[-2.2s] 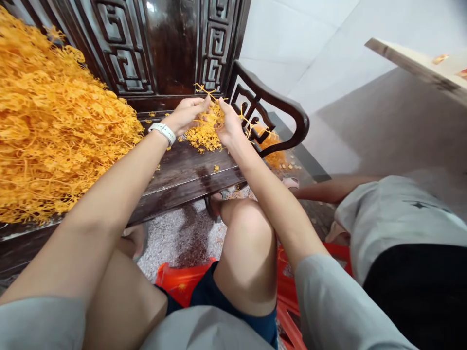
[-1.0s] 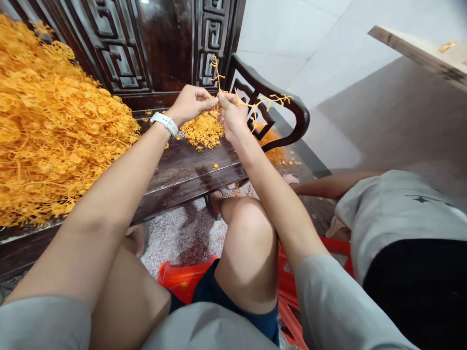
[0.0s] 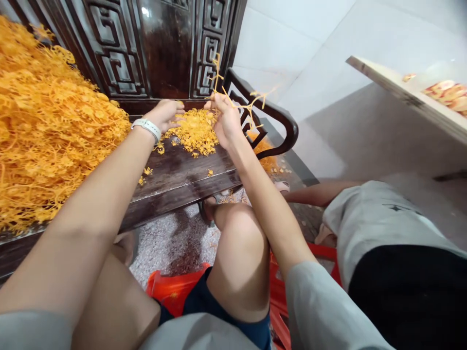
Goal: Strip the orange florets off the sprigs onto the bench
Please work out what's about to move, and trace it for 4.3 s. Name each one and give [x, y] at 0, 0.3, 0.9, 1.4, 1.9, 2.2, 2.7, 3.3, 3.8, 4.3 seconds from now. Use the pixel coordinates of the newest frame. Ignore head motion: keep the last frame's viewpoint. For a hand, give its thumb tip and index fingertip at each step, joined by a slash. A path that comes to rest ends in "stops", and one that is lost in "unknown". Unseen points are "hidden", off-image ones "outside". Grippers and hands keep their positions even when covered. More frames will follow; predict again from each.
orange floret sprig: [235, 100] [242, 106] [231, 104] [218, 100] [215, 98] [215, 99] [214, 84] [213, 86] [222, 73] [218, 86]
left hand: [186, 104]/[187, 106] [200, 103]/[202, 104] [220, 111]/[216, 121] [217, 106]/[213, 118] [203, 99]/[201, 111] [202, 104]/[201, 114] [209, 104]/[210, 113] [211, 108]/[207, 116] [208, 92]/[208, 108] [214, 85]/[210, 108]
right hand: [220, 80]/[211, 97] [220, 94]/[219, 104] [222, 99]/[218, 104] [215, 96]/[208, 106] [210, 95]/[207, 110] [209, 99]/[211, 111] [211, 104]/[214, 109] [211, 108]/[215, 111] [223, 86]/[217, 103] [222, 86]/[217, 107]

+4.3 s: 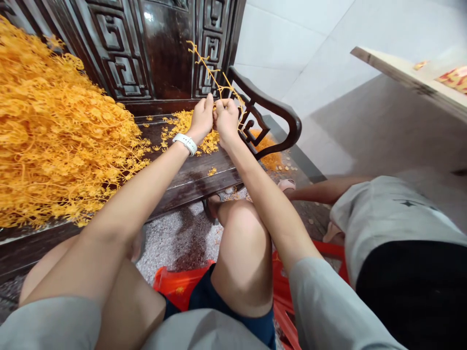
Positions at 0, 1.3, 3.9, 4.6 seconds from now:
orange floret sprig: [218, 86] [209, 90] [193, 82] [191, 86]
right hand: [222, 85]/[218, 106] [220, 87]/[209, 100] unknown

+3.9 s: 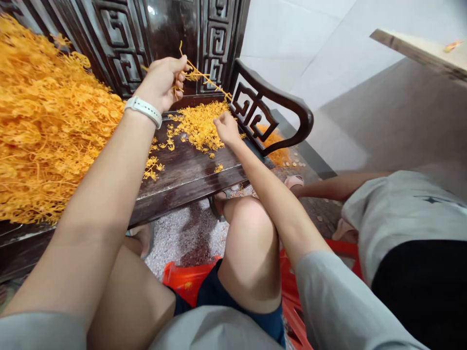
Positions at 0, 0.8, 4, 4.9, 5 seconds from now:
orange floret sprig: [200, 76] [198, 80] [256, 245] stops
left hand: [188, 58]/[185, 65] [193, 81]/[190, 81] [111, 328]/[118, 331] unknown

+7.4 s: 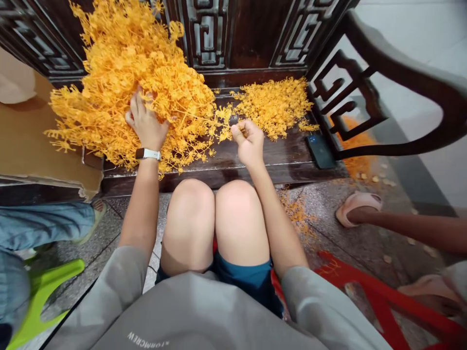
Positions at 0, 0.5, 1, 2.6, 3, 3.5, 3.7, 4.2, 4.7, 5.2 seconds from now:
orange floret sprig: [217, 122] [214, 126] [225, 142] [253, 162] [224, 148] [213, 144] [214, 145] [216, 143] [231, 144] [226, 145]
left hand: [173, 110]/[154, 104] [164, 112]/[150, 99] [160, 111]/[145, 107] [207, 145]/[201, 131] [225, 145]/[223, 146] [215, 142]/[204, 153] [209, 137]/[208, 149] [211, 132]/[211, 137] [235, 118]/[221, 118] [223, 133]/[215, 127]
right hand: [232, 121]/[234, 133] [242, 130]/[243, 139] [272, 147]/[274, 155] [273, 165]/[271, 164] [229, 142]/[229, 147] [256, 132]/[254, 145] [231, 150]/[230, 156] [248, 145]/[244, 142] [245, 133]/[239, 125] [237, 138]/[233, 147]

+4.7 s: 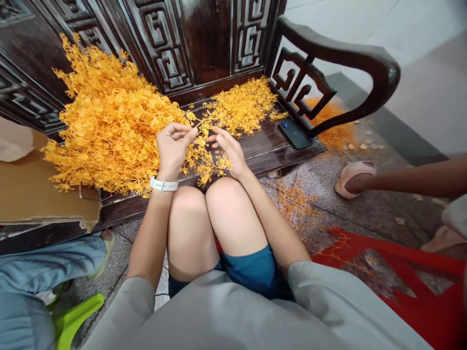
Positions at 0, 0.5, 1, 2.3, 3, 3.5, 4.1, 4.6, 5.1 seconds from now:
orange floret sprig: [205, 148] [202, 150] [200, 144] [207, 142] [203, 144] [207, 161] [197, 163] [204, 149] [207, 148]
left hand: [200, 126]/[190, 129] [198, 140]/[190, 137] [190, 135]/[186, 140] [199, 133]/[196, 128] [199, 138]/[198, 130] [211, 151]/[218, 145] [204, 145]/[204, 150] [195, 127]/[193, 133] [202, 131]/[198, 133]
right hand: [212, 136]/[208, 131] [207, 141]/[209, 150] [215, 138]/[218, 152] [227, 132]/[224, 140] [234, 132]/[226, 141] [213, 144]/[216, 145] [226, 141]/[221, 149] [245, 136]/[238, 137] [217, 141]/[227, 128]

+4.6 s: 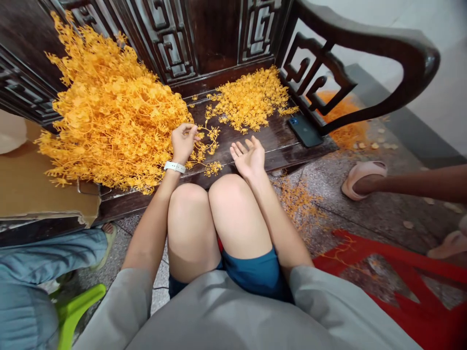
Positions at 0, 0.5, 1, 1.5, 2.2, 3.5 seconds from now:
orange floret sprig: [207, 145] [210, 144] [211, 149] [207, 140] [215, 142] [206, 132]
left hand: [198, 121]/[196, 128] [205, 126]/[201, 127] [213, 134]/[200, 131] [199, 122]/[190, 123] [221, 137]/[216, 143] [200, 126]/[199, 139]
right hand: [251, 131]/[243, 132] [221, 137]/[232, 122] [216, 140]/[220, 146] [236, 126]/[227, 133] [226, 132]/[226, 138] [222, 139]/[226, 146]

